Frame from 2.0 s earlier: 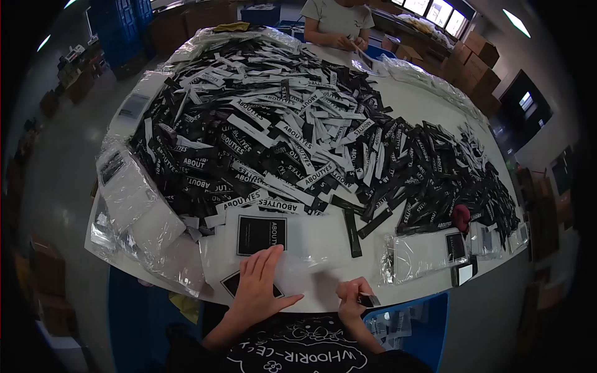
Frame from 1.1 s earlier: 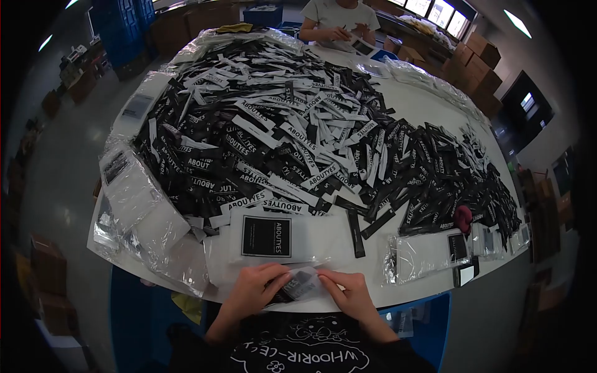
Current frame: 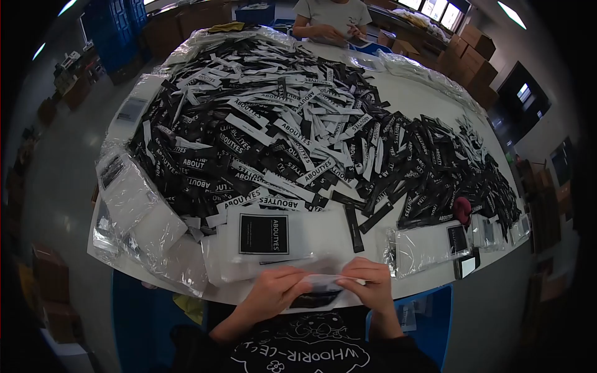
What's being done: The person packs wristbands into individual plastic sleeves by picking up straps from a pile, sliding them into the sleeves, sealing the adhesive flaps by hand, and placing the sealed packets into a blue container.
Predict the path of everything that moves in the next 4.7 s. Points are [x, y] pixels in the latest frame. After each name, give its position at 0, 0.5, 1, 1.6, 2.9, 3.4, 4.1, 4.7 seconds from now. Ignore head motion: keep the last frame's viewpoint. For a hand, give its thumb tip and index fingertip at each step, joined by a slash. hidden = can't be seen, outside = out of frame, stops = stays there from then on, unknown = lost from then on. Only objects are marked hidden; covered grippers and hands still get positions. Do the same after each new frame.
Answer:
clear plastic sleeve with black label: [271, 234] [271, 240] [248, 238] [251, 247] [256, 268] [267, 290] [273, 276] [286, 296]
black and white wristband bunch: hidden hidden [323, 193] [372, 278] [303, 280] [324, 282] [325, 274] [288, 298]
left hand: [309, 285]/[309, 277] [298, 265]/[296, 246] [267, 245]/[264, 248] [261, 258]/[259, 264] [294, 281]/[288, 275] [305, 314]/[304, 305] [303, 289]/[281, 248] [283, 284]/[281, 281]
right hand: [338, 281]/[340, 273] [363, 249]/[368, 229] [312, 197]/[320, 193] [368, 260]/[372, 261] [301, 278]/[300, 261] [305, 295]/[303, 283] [304, 272]/[300, 262] [305, 291]/[302, 291]

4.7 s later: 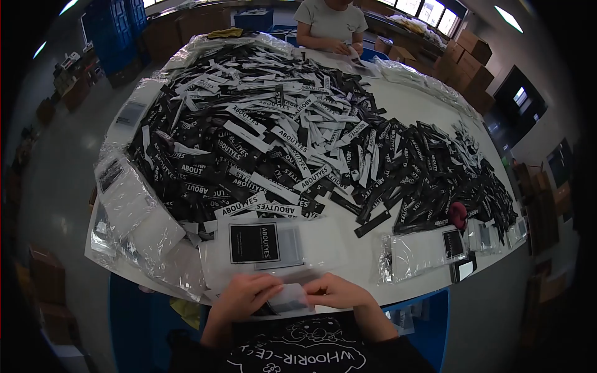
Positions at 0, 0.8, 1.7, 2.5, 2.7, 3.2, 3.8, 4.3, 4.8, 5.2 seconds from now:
clear plastic sleeve with black label: [283, 300] [300, 294] hidden hidden hidden hidden hidden hidden hidden hidden
clear plastic sleeve with black label: [263, 242] [263, 242] [271, 241] [274, 240] [273, 238] [270, 247] [271, 265] [263, 268] [287, 262] [285, 235]
black and white wristband bunch: [285, 302] [300, 299] hidden hidden hidden hidden hidden hidden hidden hidden
black and white wristband bunch: hidden hidden [372, 228] [353, 204] [382, 255] [359, 302] [306, 294] [307, 291] [352, 288] [329, 279]
left hand: [280, 289]/[278, 286] [296, 292]/[295, 286] [266, 261]/[262, 254] [272, 257]/[265, 261] [270, 256]/[263, 261] [272, 271]/[274, 260] [294, 288]/[289, 277] [287, 284]/[285, 279] [316, 304]/[314, 276] [301, 273]/[305, 261]
right hand: [302, 295]/[299, 296] [310, 290]/[310, 285] [369, 233]/[364, 223] [356, 202]/[362, 204] [382, 239]/[394, 238] [341, 290]/[342, 292] [290, 290]/[296, 287] [303, 282]/[301, 260] [322, 286]/[331, 282] [318, 279]/[327, 254]

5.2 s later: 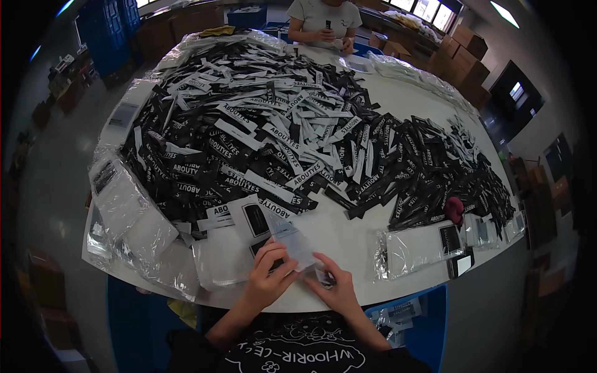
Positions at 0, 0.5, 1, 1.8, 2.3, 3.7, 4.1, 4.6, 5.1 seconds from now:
clear plastic sleeve with black label: [277, 233] [290, 265] [165, 290] [286, 282] [295, 300] [388, 360] hidden hidden hidden
clear plastic sleeve with black label: hidden hidden [279, 251] [279, 251] [279, 251] [279, 251] [278, 244] [259, 234] [239, 245]
black and white wristband bunch: [323, 277] [336, 289] [362, 265] [327, 278] [297, 301] hidden hidden hidden hidden
black and white wristband bunch: hidden hidden hidden hidden hidden hidden [342, 201] [305, 193] [365, 183]
left hand: [294, 271]/[298, 259] [311, 320]/[308, 282] [195, 336]/[111, 268] [294, 285]/[265, 252] [287, 302]/[289, 294] [292, 290]/[286, 272] [279, 273]/[275, 260] [298, 277]/[303, 255] [271, 267]/[266, 266]
right hand: [312, 277]/[320, 252] [304, 305]/[312, 306] [359, 259]/[355, 253] [320, 282]/[315, 265] [320, 294]/[311, 291] [407, 342]/[419, 314] [359, 216]/[350, 206] [293, 198]/[303, 194] [366, 186]/[373, 190]

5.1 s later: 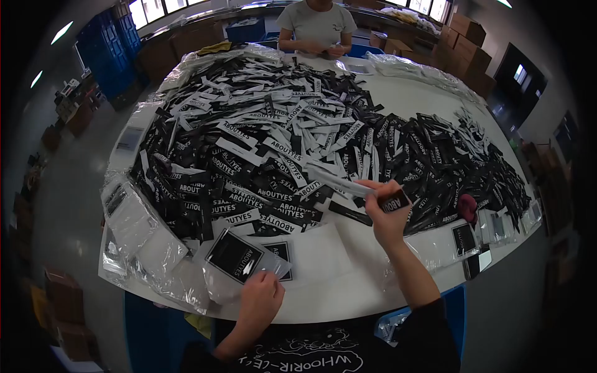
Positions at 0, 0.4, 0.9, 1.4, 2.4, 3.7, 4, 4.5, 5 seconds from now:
clear plastic sleeve with black label: [244, 259] [239, 283] [258, 287] [269, 289] [264, 307] [290, 307] [294, 306] [308, 321] [289, 313]
black and white wristband bunch: [364, 191] [397, 266] [368, 315] [331, 285] [325, 301] [307, 294] [305, 299] [308, 322] [289, 316]
left hand: [276, 280]/[272, 279] [274, 280]/[268, 283] [285, 276]/[286, 286] [310, 303]/[303, 303] [288, 334]/[297, 338] [286, 302]/[283, 300] [289, 304]/[286, 301] [302, 322]/[298, 318] [284, 300]/[285, 296]
right hand: [366, 195]/[373, 198] [394, 252]/[401, 256] [355, 298]/[352, 304] [312, 292]/[310, 288] [304, 315]/[301, 300] [322, 302]/[317, 281] [328, 299]/[330, 266] [311, 316]/[302, 313] [303, 302]/[297, 294]

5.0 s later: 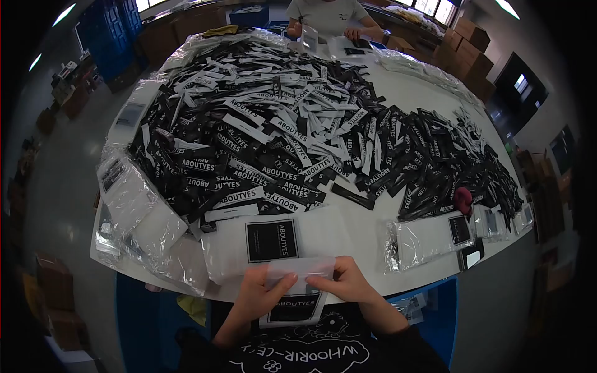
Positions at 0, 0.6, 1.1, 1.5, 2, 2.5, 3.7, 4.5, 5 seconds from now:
clear plastic sleeve with black label: [297, 291] [361, 290] [393, 321] hidden hidden hidden hidden hidden hidden
clear plastic sleeve with black label: [277, 240] [277, 240] [271, 242] [266, 241] [274, 233] [266, 228] [275, 259] [303, 285] [299, 281]
black and white wristband bunch: [297, 295] [361, 293] hidden hidden hidden hidden hidden hidden hidden
black and white wristband bunch: hidden hidden hidden [327, 178] [383, 222] [360, 307] [324, 277] [385, 272] [355, 273]
left hand: [292, 277]/[292, 273] [348, 293]/[342, 288] [301, 258]/[296, 242] [295, 260]/[286, 252] [277, 245]/[275, 241] [269, 244]/[271, 245] [296, 284]/[291, 279] [335, 299]/[329, 261] [334, 298]/[325, 250]
right hand: [311, 279]/[304, 271] [381, 284]/[381, 272] [358, 220]/[356, 201] [332, 192]/[325, 175] [378, 204]/[375, 205] [341, 291]/[342, 290] [314, 274]/[311, 250] [383, 269]/[369, 272] [334, 275]/[335, 263]

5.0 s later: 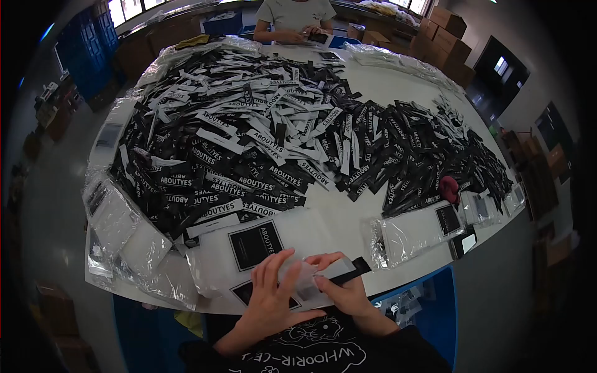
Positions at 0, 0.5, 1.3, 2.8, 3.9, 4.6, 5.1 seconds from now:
clear plastic sleeve with black label: [263, 243] [263, 243] [263, 243] [263, 243] [257, 247] [268, 255] [289, 284]
black and white wristband bunch: [338, 278] [283, 295] [286, 298] hidden hidden hidden hidden
black and white wristband bunch: hidden hidden hidden [307, 160] [345, 200] [359, 286] [299, 306]
left hand: [319, 304]/[301, 259] [278, 283]/[278, 278] [282, 280]/[285, 273] [290, 270]/[282, 252] [284, 266]/[276, 250] [279, 278]/[285, 258] [289, 307]/[285, 295]
right hand: [316, 282]/[315, 269] [318, 280]/[309, 266] [296, 285]/[287, 278] [315, 173]/[306, 152] [336, 190]/[333, 190] [340, 275]/[338, 284] [301, 308]/[302, 301]

